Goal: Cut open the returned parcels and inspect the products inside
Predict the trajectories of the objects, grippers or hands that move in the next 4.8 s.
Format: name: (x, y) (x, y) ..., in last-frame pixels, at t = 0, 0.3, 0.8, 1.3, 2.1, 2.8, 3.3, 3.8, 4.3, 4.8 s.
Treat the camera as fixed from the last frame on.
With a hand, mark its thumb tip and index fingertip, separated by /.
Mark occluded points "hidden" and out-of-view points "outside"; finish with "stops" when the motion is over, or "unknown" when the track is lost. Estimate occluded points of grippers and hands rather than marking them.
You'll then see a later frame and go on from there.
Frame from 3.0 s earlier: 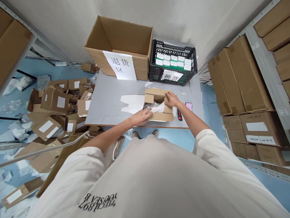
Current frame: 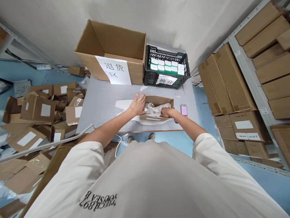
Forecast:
green and white product box: hidden hidden (148, 112) (148, 112) (148, 112) (154, 106) (175, 88) (175, 100) (174, 103) (175, 103)
clear plastic packing wrap: (156, 109) (151, 110) (151, 102) (147, 97) (147, 97) (147, 97) (147, 97) (147, 97) (147, 97) (159, 106)
left hand: (149, 113)/(151, 101) (149, 115)/(149, 100) (146, 119)/(149, 101) (145, 120)/(148, 101) (145, 119)/(147, 101) (144, 119)/(146, 100) (145, 119)/(146, 100) (152, 111)/(149, 97) (149, 116)/(146, 95) (150, 111)/(148, 102)
right hand: (156, 115)/(160, 112) (158, 112)/(158, 112) (149, 113)/(149, 113) (150, 113)/(150, 107) (149, 115)/(146, 108) (155, 109)/(154, 101) (180, 89)/(184, 76) (178, 97)/(180, 96) (180, 101)/(180, 101) (164, 113)/(168, 102)

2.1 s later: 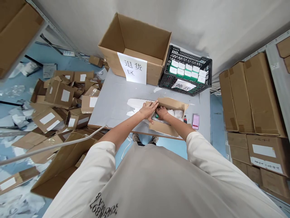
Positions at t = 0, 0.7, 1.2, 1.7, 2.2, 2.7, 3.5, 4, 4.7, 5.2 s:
small brown cardboard parcel: (168, 116) (167, 115) (166, 116) (168, 115) (169, 114) (168, 111) (164, 108) (142, 98) (128, 99) (127, 97)
green and white product box: (157, 114) (165, 111) (193, 97) (188, 108) (187, 110) (188, 110) (188, 110) (188, 110) (188, 110) (184, 110)
clear plastic packing wrap: (176, 114) (176, 114) (176, 114) (176, 114) (176, 114) (180, 123) (168, 109) (140, 97) (127, 95) (130, 93)
left hand: (154, 123)/(160, 104) (154, 123)/(159, 103) (154, 123)/(159, 104) (164, 117)/(163, 102) (159, 121)/(160, 99) (161, 116)/(160, 106) (151, 112)/(154, 107) (128, 105)/(131, 96) (139, 105)/(145, 97) (177, 109)/(179, 104)
right hand: (158, 118)/(157, 111) (167, 116)/(167, 106) (200, 101)/(208, 88) (193, 106)/(196, 105) (195, 111)/(194, 110) (176, 121)/(182, 110) (173, 116)/(177, 106) (151, 107)/(153, 97) (159, 107)/(162, 98) (192, 109)/(194, 106)

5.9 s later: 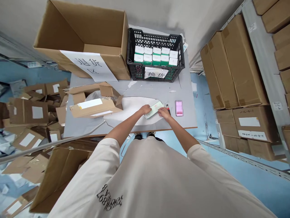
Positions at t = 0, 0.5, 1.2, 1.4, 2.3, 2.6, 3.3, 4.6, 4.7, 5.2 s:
green and white product box: (154, 110) (152, 111) (151, 102) (152, 103) (153, 103) (152, 104) (153, 105) (151, 104) (151, 104) (149, 106)
light green bottle with silver cap: hidden hidden hidden hidden hidden hidden (154, 104) (152, 103) (153, 102) (155, 92)
right hand: (158, 109)/(160, 109) (154, 108)/(157, 106) (148, 103)/(153, 96) (151, 105)/(154, 96) (157, 93)/(156, 92) (152, 100)/(152, 99) (159, 105)/(154, 104) (154, 105)/(154, 101) (155, 103)/(156, 99) (158, 85)/(163, 79)

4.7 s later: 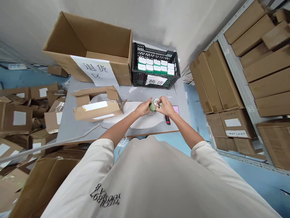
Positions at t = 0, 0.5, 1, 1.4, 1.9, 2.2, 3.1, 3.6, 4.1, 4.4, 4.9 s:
green and white product box: (152, 108) (152, 109) (150, 93) (150, 93) (150, 93) (150, 93) (150, 93) (150, 93) (150, 93) (150, 93) (151, 97)
light green bottle with silver cap: (155, 105) (157, 96) (154, 94) (155, 97) (155, 96) (155, 96) (153, 95) (151, 97) (151, 96) (155, 100) (160, 99)
left hand: (150, 112)/(152, 98) (156, 104)/(154, 96) (153, 97)/(151, 92) (157, 101)/(153, 95) (155, 97)/(153, 92) (156, 99)/(153, 93) (153, 95)/(150, 91) (154, 95)/(151, 97) (151, 103)/(148, 94) (153, 107)/(152, 98) (149, 104)/(148, 96)
right hand: (157, 106)/(158, 102) (162, 89)/(165, 85) (156, 96)/(154, 92) (158, 98)/(157, 95) (158, 97)/(157, 95) (158, 98)/(156, 94) (156, 98)/(155, 92) (156, 99)/(153, 95) (151, 100)/(156, 88) (153, 101)/(158, 93) (159, 100)/(164, 95)

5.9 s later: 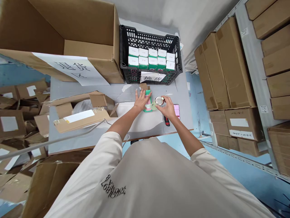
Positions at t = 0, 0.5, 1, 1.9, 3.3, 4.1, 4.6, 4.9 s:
green and white product box: (147, 101) (148, 108) (149, 113) (152, 114) (153, 115) (154, 115) (149, 117) (146, 110)
light green bottle with silver cap: (158, 103) (164, 94) (157, 99) (153, 112) hidden hidden hidden hidden
left hand: (150, 109)/(151, 92) (144, 106)/(151, 101) (145, 110)/(150, 108) (150, 118)/(148, 111) (147, 111)/(148, 110) (150, 117)/(150, 112) (143, 118)/(148, 114) (141, 110)/(145, 107)
right hand: (156, 105)/(160, 97) (166, 95)/(173, 85) (159, 100)/(164, 90) (151, 116)/(152, 108) (159, 112)/(156, 109) (153, 118)/(154, 114) (150, 120)/(151, 116) (149, 113)/(150, 108)

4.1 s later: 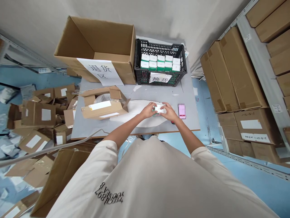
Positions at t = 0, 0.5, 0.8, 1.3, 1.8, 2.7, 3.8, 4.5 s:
small brown cardboard parcel: (103, 104) (103, 104) (103, 104) (103, 104) (103, 104) (103, 104) (108, 104) (67, 112)
green and white product box: (159, 110) (155, 112) (154, 103) (153, 78) (149, 50) (149, 61) stops
clear plastic packing wrap: (103, 98) (103, 98) (103, 98) (103, 98) (103, 98) (103, 98) (106, 100) (57, 109)
left hand: (156, 112)/(156, 108) (150, 112)/(154, 109) (148, 104)/(152, 101) (144, 87)/(145, 81) (145, 78)/(146, 71) (138, 85)/(140, 81) (99, 119)/(98, 113) (61, 132)/(57, 128)
right hand: (159, 113)/(160, 110) (156, 115)/(157, 111) (155, 107)/(156, 103) (156, 75)/(162, 71) (150, 59)/(153, 54) (144, 78)/(142, 77) (123, 108)/(122, 100) (85, 110)/(80, 102)

